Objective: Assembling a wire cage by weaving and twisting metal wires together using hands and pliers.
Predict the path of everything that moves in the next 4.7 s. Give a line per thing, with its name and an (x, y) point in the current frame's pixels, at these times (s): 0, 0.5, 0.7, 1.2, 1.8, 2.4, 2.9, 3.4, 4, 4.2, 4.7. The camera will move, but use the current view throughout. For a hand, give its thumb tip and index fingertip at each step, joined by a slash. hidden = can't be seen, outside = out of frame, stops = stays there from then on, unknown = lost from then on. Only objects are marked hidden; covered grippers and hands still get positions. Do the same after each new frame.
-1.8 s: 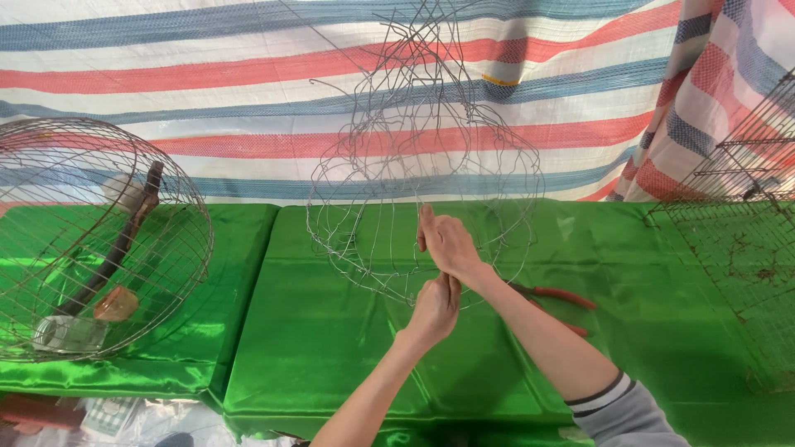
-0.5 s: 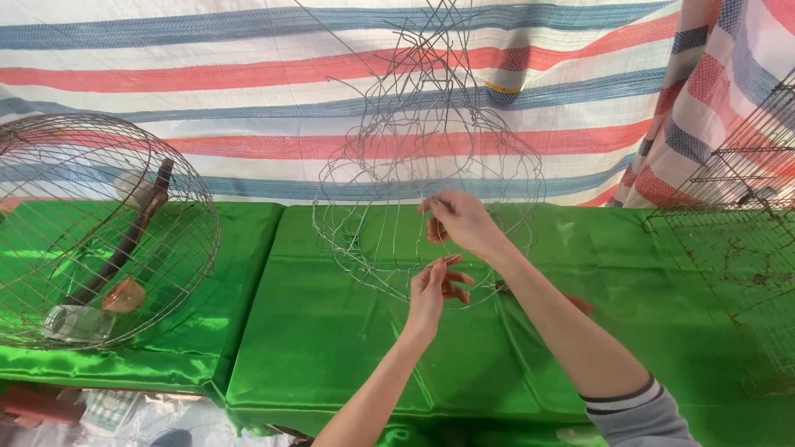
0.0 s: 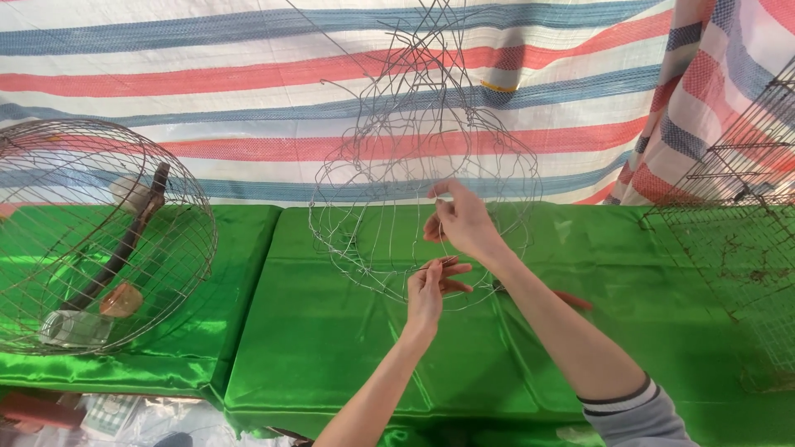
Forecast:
left hand: (433, 261)/(456, 258) (429, 258)/(454, 256) (426, 260)/(453, 255) (388, 294)/(402, 279) (323, 239)/(310, 225) (311, 253)/(322, 252) (316, 251)/(319, 253) (303, 270)/(305, 272) (305, 277)/(308, 272) (315, 268)/(312, 257) (312, 251)/(310, 244)
right hand: (441, 203)/(428, 196) (437, 201)/(437, 167) (437, 201)/(425, 183) (431, 189)/(423, 196) (432, 188)/(429, 193) (426, 190)/(426, 194) (424, 190)/(427, 193) (444, 199)/(435, 177) (551, 267)/(550, 252) (542, 263)/(547, 252) (525, 244)/(532, 238)

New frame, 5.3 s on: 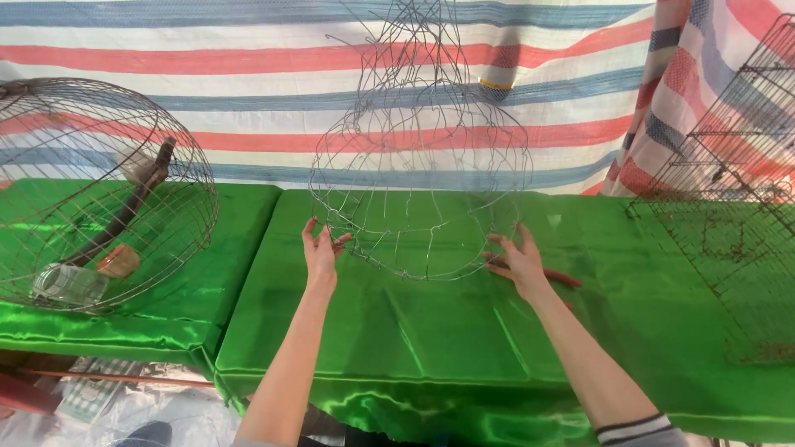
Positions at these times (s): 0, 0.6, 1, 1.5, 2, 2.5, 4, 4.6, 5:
unfinished silver wire cage: (420, 144) (401, 170) (396, 179) (396, 179) (403, 178) stops
left hand: (324, 227)/(313, 219) (298, 256)/(284, 243) (221, 210)/(222, 198) (363, 143)/(328, 105) (362, 122)/(334, 94) (371, 119)/(339, 80) (365, 126)/(327, 78) (346, 144)/(307, 93) (278, 178)/(262, 184)
right hand: (507, 238)/(521, 225) (497, 279)/(508, 260) (561, 192)/(564, 167) (438, 118)/(455, 93) (439, 136)/(455, 105) (445, 133)/(460, 112) (458, 146)/(472, 113) (497, 162)/(506, 128) (517, 182)/(527, 166)

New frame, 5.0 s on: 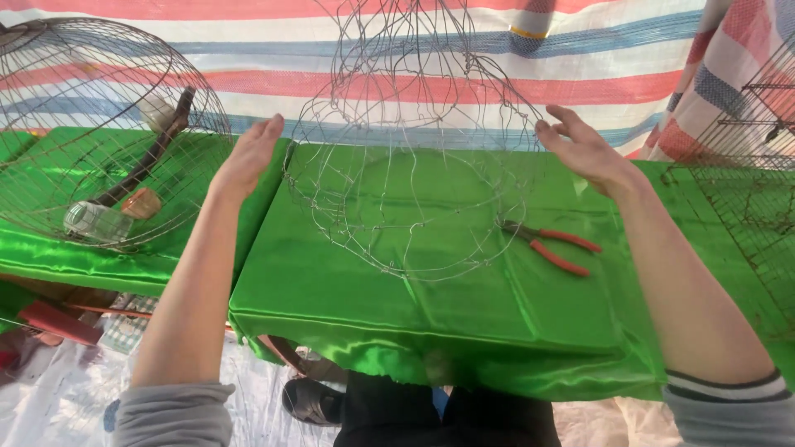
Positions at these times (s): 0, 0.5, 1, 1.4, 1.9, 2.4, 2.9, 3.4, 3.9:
unfinished silver wire cage: (414, 127) (414, 123) (411, 129) (409, 125) (412, 128) (413, 129) (409, 131) (413, 128) (423, 111)
red-handled pliers: (544, 241) (544, 241) (544, 241) (544, 241) (544, 241) (544, 241) (541, 241) (548, 252) (608, 230)
left hand: (283, 115)/(270, 125) (296, 142)/(300, 142) (294, 144)/(297, 142) (293, 146)/(299, 143) (295, 144)/(299, 143) (292, 143)/(294, 139) (301, 147)/(288, 136) (299, 133)/(297, 109) (408, 54)/outside
right hand: (534, 122)/(548, 109) (526, 149)/(535, 128) (523, 144)/(524, 125) (524, 145)/(524, 123) (525, 147)/(525, 125) (540, 129)/(538, 132) (536, 243)/(540, 235) (541, 243)/(540, 239) (607, 238)/(605, 230)

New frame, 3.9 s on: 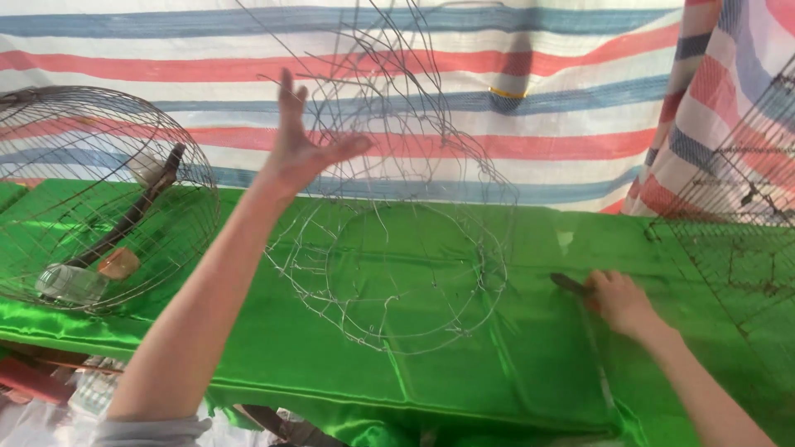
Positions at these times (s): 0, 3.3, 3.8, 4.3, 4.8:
unfinished silver wire cage: (388, 192) (398, 143) (388, 181) stops
red-handled pliers: (591, 294) (573, 300) stops
left hand: (369, 143)/(281, 70) (397, 61)/outside (397, 147)/(359, 59) (384, 148)/(348, 64) (381, 147)/(346, 64)

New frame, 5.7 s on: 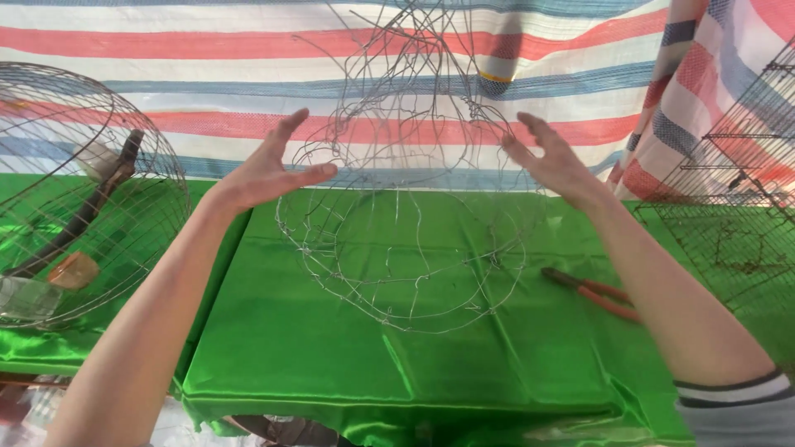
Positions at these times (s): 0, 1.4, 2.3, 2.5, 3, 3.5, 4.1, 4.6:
unfinished silver wire cage: (407, 174) (412, 172) (414, 168) (413, 168) (418, 154) (423, 125) (416, 114) (428, 107)
left hand: (342, 173)/(306, 111) (349, 183)/(326, 130) (351, 135)/(348, 149) (359, 146)/(350, 149) (360, 130)/(356, 127) (371, 88)/(357, 103) (360, 66)/(327, 79) (373, 39)/(332, 46)
right hand: (494, 135)/(515, 116) (531, 164)/(526, 156) (536, 157)/(524, 157) (534, 157)/(523, 158) (549, 137)/(532, 141) (573, 112)/(548, 118) (564, 98)/(543, 109) (583, 82)/(558, 93)

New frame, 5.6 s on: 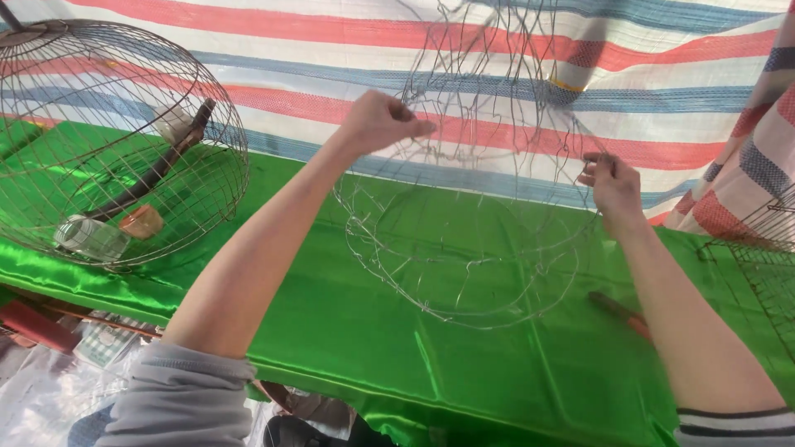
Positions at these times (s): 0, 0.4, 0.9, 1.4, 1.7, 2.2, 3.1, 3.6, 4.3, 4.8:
unfinished silver wire cage: (475, 164) (478, 174) (473, 170) (469, 165) (469, 166) (472, 172) (470, 175) (471, 175) (477, 173) (511, 177)
left hand: (437, 129)/(416, 130) (436, 136)/(416, 118) (317, 131)/(311, 129) (330, 172)/(337, 173) (330, 172)/(333, 176) (367, 127)/(344, 96) (439, 157)/(411, 101) (444, 151)/(412, 93) (446, 170)/(404, 108) (434, 184)/(393, 115)
right hand: (606, 157)/(587, 155) (588, 181)/(598, 169) (624, 195)/(623, 179) (619, 181)/(588, 182) (618, 183)/(590, 183) (602, 121)/(619, 96) (519, 121)/(525, 132) (522, 121)/(529, 141) (582, 163)/(582, 140) (655, 173)/(670, 129)

